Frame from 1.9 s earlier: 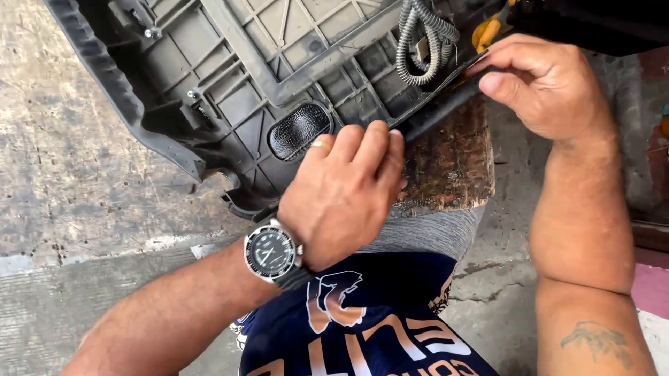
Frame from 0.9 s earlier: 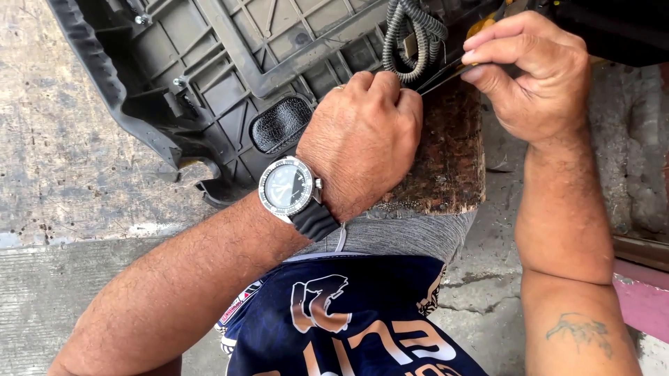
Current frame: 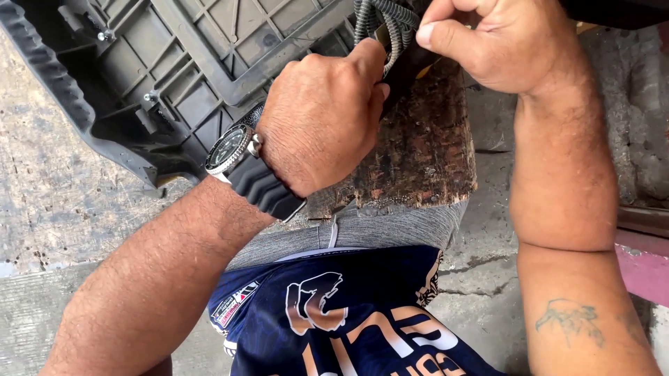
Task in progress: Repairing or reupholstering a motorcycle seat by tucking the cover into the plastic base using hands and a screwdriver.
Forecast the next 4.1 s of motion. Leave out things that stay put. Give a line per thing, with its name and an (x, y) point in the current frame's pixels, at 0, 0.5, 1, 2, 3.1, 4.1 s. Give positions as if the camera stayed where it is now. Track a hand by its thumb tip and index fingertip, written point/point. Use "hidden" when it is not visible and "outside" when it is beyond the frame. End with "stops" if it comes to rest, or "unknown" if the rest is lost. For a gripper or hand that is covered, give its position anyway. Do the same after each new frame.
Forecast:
black seat cover with yellow foam lining: (402, 75) (404, 81) (402, 83) (416, 107) (411, 111) (406, 116)
left hand: (377, 91)/(362, 77) (398, 111)/(365, 91) (377, 124)/(368, 115) (391, 147)/(393, 143) (391, 152)/(391, 148) (394, 158)/(392, 158)
right hand: (425, 28)/(427, 36) (432, 25)/(434, 40) (451, 62)/(452, 39) (445, 106)/(474, 101) (444, 100)/(470, 101) (444, 110)/(466, 103)

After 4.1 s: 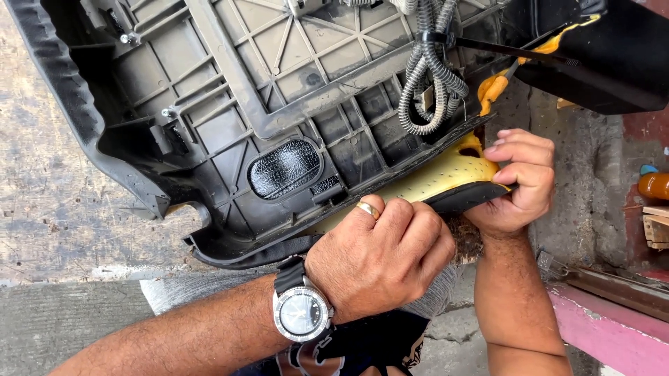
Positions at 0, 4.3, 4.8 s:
black seat cover with yellow foam lining: (450, 188) (440, 181) (439, 170)
left hand: (435, 230)/(429, 228) outside/(73, 103) (379, 200)/(374, 172)
right hand: (483, 185)/(499, 179) (454, 174)/(499, 169) (431, 163)/(494, 159)

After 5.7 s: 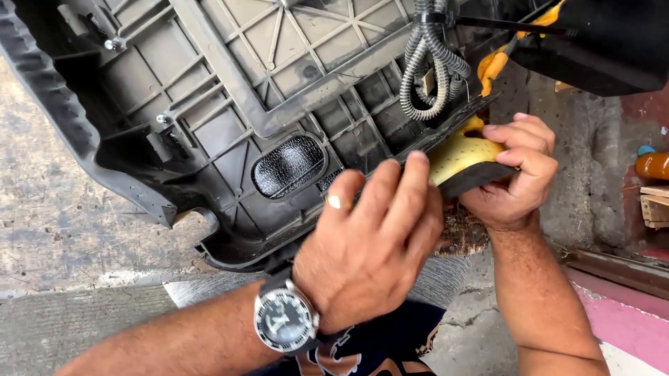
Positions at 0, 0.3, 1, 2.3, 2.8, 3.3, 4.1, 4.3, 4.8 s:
motorcycle seat with ribbed plastic base: (274, 88) (274, 88) (276, 88) (275, 90) (298, 83) stops
black seat cover with yellow foam lining: (465, 169) (487, 168) (500, 169) (473, 170) (476, 172) (478, 173) (489, 177) (491, 177) (500, 180)
left hand: (435, 228)/(435, 188) (477, 109)/(472, 66) (461, 131)/(481, 56) (442, 132)/(418, 107) (462, 122)/(490, 72) (454, 167)/(513, 152) (461, 117)/(527, 101) (428, 151)/(511, 139) (452, 125)/(495, 106)
right hand: (464, 166)/(506, 161) (472, 151)/(508, 162) (469, 156)/(509, 162) (472, 161)/(504, 167) (471, 159)/(506, 169) (475, 167)/(506, 167) (464, 164)/(501, 158) (470, 159)/(498, 164) (479, 164)/(503, 170)

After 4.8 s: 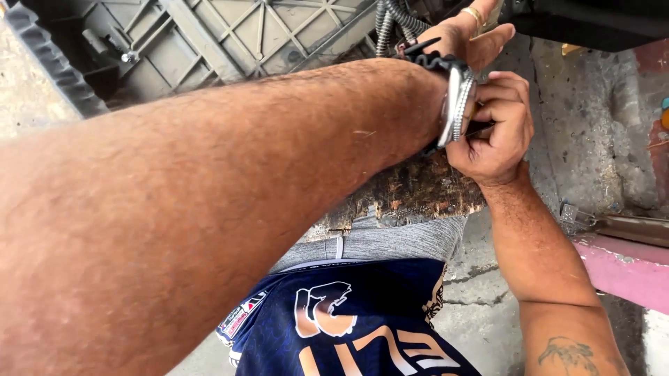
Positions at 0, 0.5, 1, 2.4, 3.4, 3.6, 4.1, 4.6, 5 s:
motorcycle seat with ribbed plastic base: (261, 44) (261, 44) (261, 44) (179, 70) (168, 91) (148, 91) (173, 96) (179, 95) (181, 97)
black seat cover with yellow foam lining: (477, 127) hidden hidden (355, 129) (305, 161) stops
left hand: (433, 86)/(475, 65) (479, 56)/(509, 33) (471, 37)/(485, 13) (319, 159)/(326, 147) (275, 176)/(276, 171) (268, 177)/(270, 172) (264, 164)/(259, 156) (288, 137)/(288, 154) (276, 135)/(274, 156)
right hand: (455, 115)/(479, 118) (450, 114)/(479, 110) (457, 112)/(480, 112) (370, 109)/(387, 42) (301, 132)/(327, 113) (301, 126)/(323, 116) (293, 124)/(323, 124) (300, 111)/(344, 121) (295, 137)/(341, 117)

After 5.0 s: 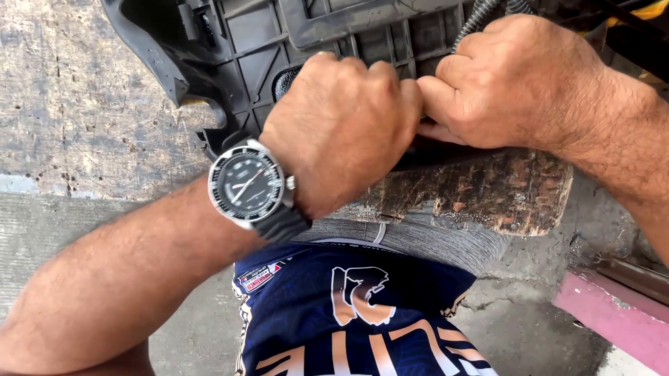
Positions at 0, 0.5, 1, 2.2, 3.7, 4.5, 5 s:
motorcycle seat with ribbed plastic base: (334, 33) (334, 35) (340, 31) outside (330, 1) outside outside
black seat cover with yellow foam lining: (434, 151) (434, 151) (434, 151) (556, 106) hidden (567, 125) (568, 126)
left hand: (397, 107)/(383, 130) (314, 166)/(283, 131) (348, 126)/(341, 135) (530, 68)/(507, 83) (543, 57)/(535, 80) (564, 53)/(532, 79) (558, 57)/(535, 76)
right hand: (403, 112)/(469, 105) (390, 122)/(459, 99) (406, 123)/(447, 102) (519, 75)/(561, 47) (553, 58)/(573, 85) (558, 95)/(554, 88) (547, 67)/(566, 80)

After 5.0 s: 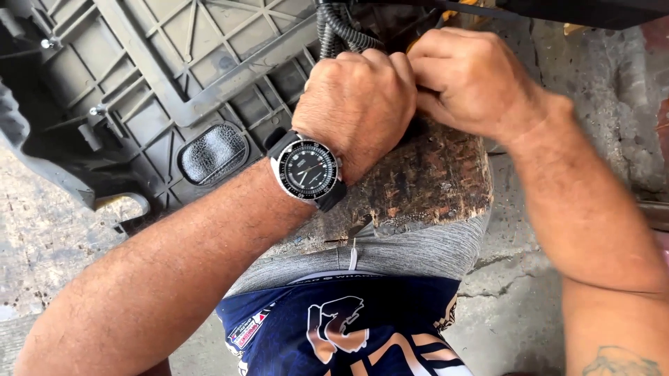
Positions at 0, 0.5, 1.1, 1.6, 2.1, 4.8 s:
motorcycle seat with ribbed plastic base: (209, 75) (196, 73) (196, 67) (197, 68) (191, 69) (203, 29)
left hand: (390, 70)/(383, 90) (389, 65)/(388, 81) (396, 65)/(397, 76) (393, 62)/(392, 73) (380, 72)/(377, 86) (348, 129)/(345, 97)
right hand: (391, 79)/(415, 83) (398, 62)/(418, 80) (407, 72)/(410, 73) (415, 77)/(424, 79) (395, 67)/(409, 83) (360, 157)/(353, 125)

